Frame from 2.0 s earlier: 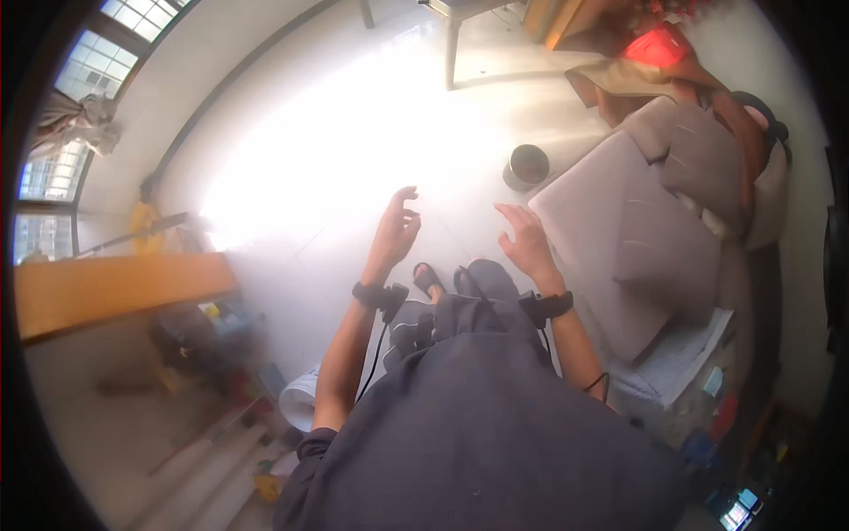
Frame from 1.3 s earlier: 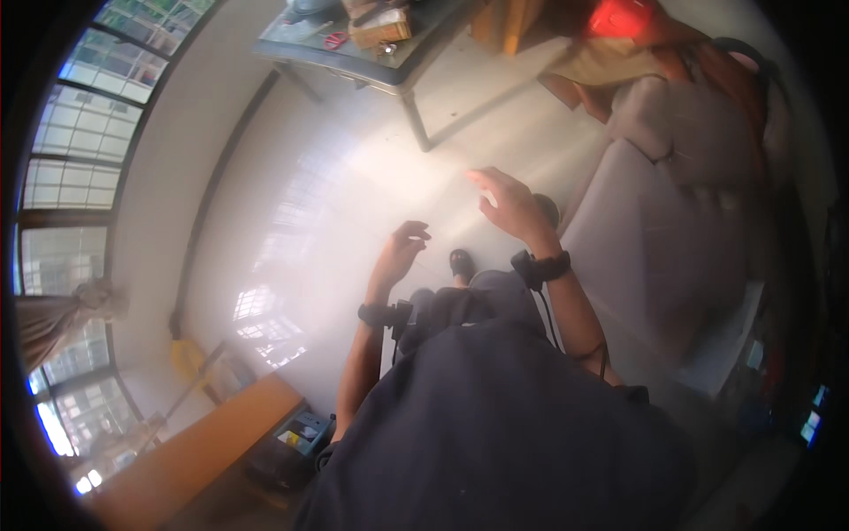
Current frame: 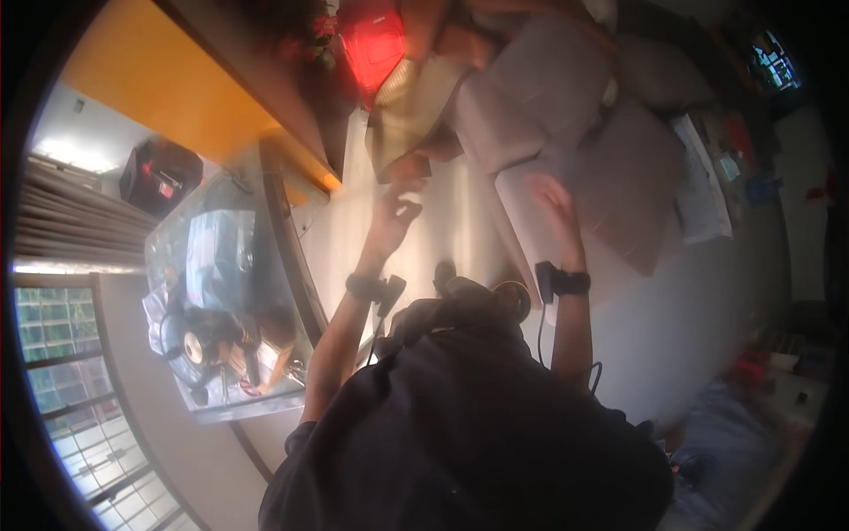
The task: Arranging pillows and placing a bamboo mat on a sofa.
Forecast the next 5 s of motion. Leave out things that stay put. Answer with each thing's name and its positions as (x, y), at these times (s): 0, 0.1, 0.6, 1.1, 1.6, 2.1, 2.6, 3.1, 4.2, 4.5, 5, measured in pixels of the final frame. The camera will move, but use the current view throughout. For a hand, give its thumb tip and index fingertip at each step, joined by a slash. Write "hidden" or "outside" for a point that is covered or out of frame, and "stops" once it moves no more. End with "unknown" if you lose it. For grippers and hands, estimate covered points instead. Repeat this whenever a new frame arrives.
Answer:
large light beige pillow: (601, 12) (601, 12) (601, 12) (601, 12) (601, 12) (601, 12) (601, 12) (601, 12) outside outside outside
left hand: (423, 213)/(430, 190) (415, 185)/(418, 154) (439, 81)/(442, 48) (466, 44)/(484, 27) (499, 23)/(509, 14) (517, 59)/(524, 65) (520, 37)/(527, 42) outside outside (525, 7)/(532, 10) (516, 11)/(514, 13)
right hand: (536, 195)/(531, 186) (520, 166)/(516, 152) (554, 136)/(555, 123) (554, 82)/(557, 68) (568, 36)/(569, 28) (572, 39)/(577, 31) (575, 30)/(579, 25) outside (589, 34)/(592, 37) (623, 77)/(623, 79) outside

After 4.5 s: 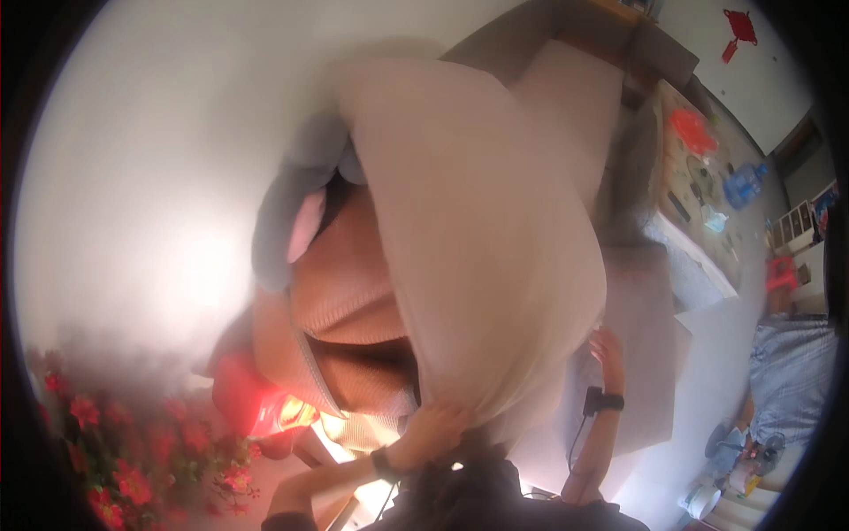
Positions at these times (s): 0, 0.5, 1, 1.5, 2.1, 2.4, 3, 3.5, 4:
large light beige pillow: (478, 239) (489, 254) (504, 228) (549, 234) (492, 337) (481, 375) (487, 393) (489, 374) (503, 427)
left hand: (457, 430)/(464, 415) (438, 398)/(432, 382) (476, 349)/(442, 315) (490, 373)/(502, 342) (355, 410)/(398, 379) (519, 451)/(547, 414) (438, 472)/(454, 438) (454, 414)/(472, 398) outside
right hand: (598, 338)/(595, 327) (493, 336)/(484, 312) (444, 240)/(428, 236) (583, 228)/(569, 219) (600, 411)/(596, 406) (529, 432)/(530, 407) (586, 464)/(613, 420) (588, 426)/(599, 404) (614, 501)/(625, 483)

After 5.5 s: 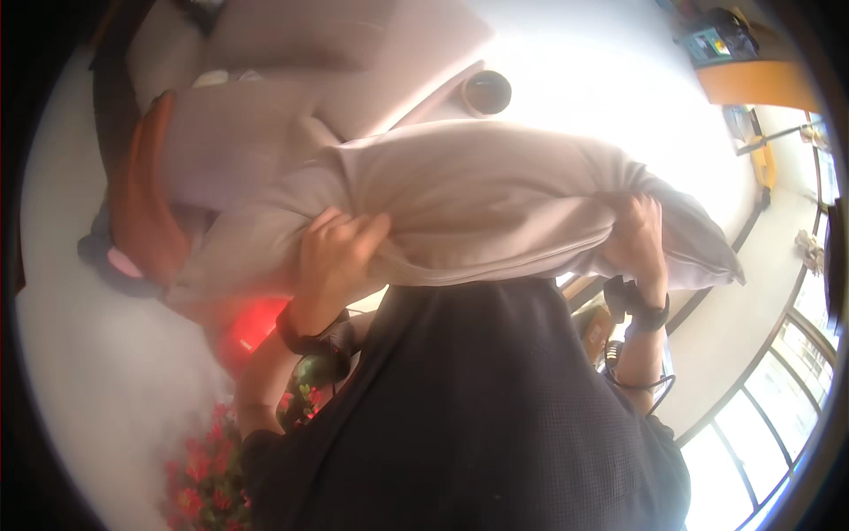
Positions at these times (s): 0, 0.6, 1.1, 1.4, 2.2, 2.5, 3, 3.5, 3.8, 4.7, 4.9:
large light beige pillow: (471, 206) (557, 180) (603, 144) (629, 134) outside outside outside outside hidden hidden hidden
left hand: (392, 253)/(374, 235) (472, 192)/(467, 179) (532, 124)/(523, 112) (564, 109)/(558, 93) outside outside outside outside unknown
right hand: (602, 219)/(593, 200) (635, 234)/(631, 213) (646, 222)/(658, 214) (664, 204)/(675, 200) (615, 8)/outside outside outside unknown

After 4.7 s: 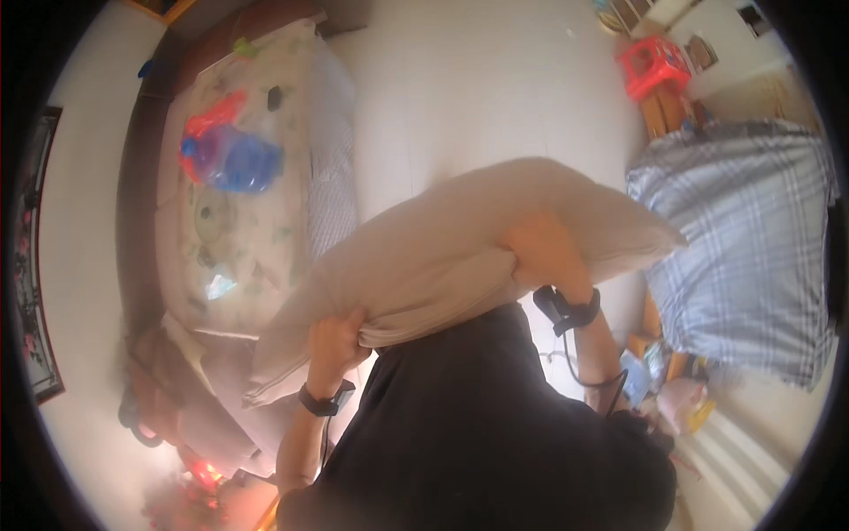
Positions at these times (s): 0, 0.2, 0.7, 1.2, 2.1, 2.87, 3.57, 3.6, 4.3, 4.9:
large light beige pillow: (444, 255) (456, 201) (475, 121) (453, 51) outside outside outside outside (221, 22) (206, 20)
left hand: (371, 333)/(364, 322) (386, 240)/(377, 223) (405, 95)/(408, 77) (386, 34)/(378, 23) outside outside outside outside (172, 26)/(171, 26) (153, 29)/(154, 28)
right hand: (519, 259)/(514, 250) (540, 180)/(533, 169) (569, 68)/(566, 60) outside outside outside outside outside outside outside

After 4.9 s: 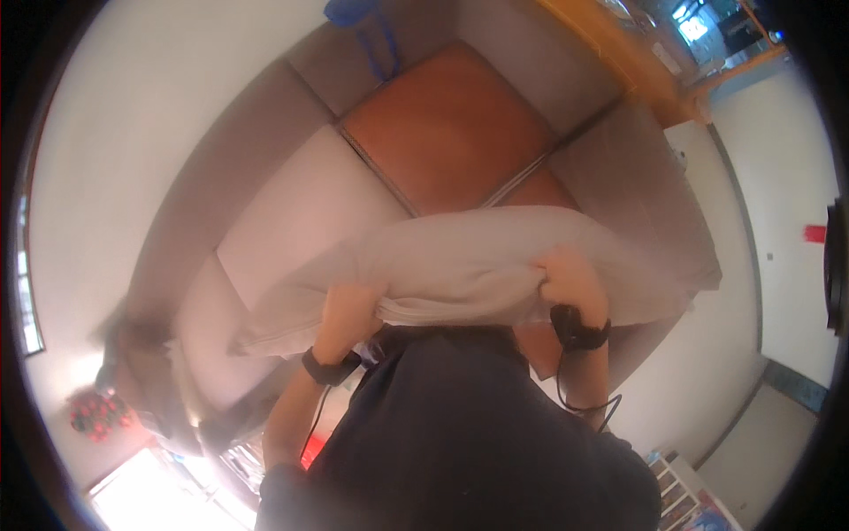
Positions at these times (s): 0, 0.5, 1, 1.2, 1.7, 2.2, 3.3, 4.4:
large light beige pillow: (458, 269) (429, 62) outside outside outside stops
left hand: (370, 301)/(378, 286) outside outside unknown
right hand: (544, 272)/(532, 256) outside outside unknown

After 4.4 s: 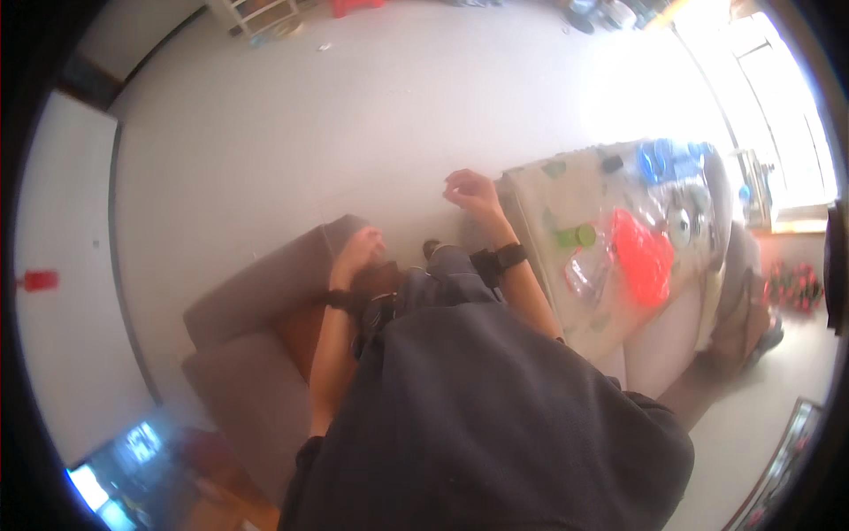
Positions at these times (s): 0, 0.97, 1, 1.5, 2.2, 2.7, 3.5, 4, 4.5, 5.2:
left hand: (380, 235)/(383, 236) (403, 125)/(406, 132) (408, 120)/(411, 127) (427, 99)/(429, 108) (447, 55)/(448, 65) (474, 35)/(474, 43) (439, 56)/(433, 65) (406, 131)/(398, 138) (406, 196)/(397, 199) (474, 338)/(464, 337)
right hand: (451, 187)/(452, 180) (478, 74)/(478, 74) (480, 73)/(480, 73) (539, 102)/(538, 105) (510, 124)/(509, 123) (542, 83)/(540, 82) (358, 118)/(364, 119) (375, 188)/(380, 186) (381, 263)/(388, 259) (451, 388)/(456, 383)

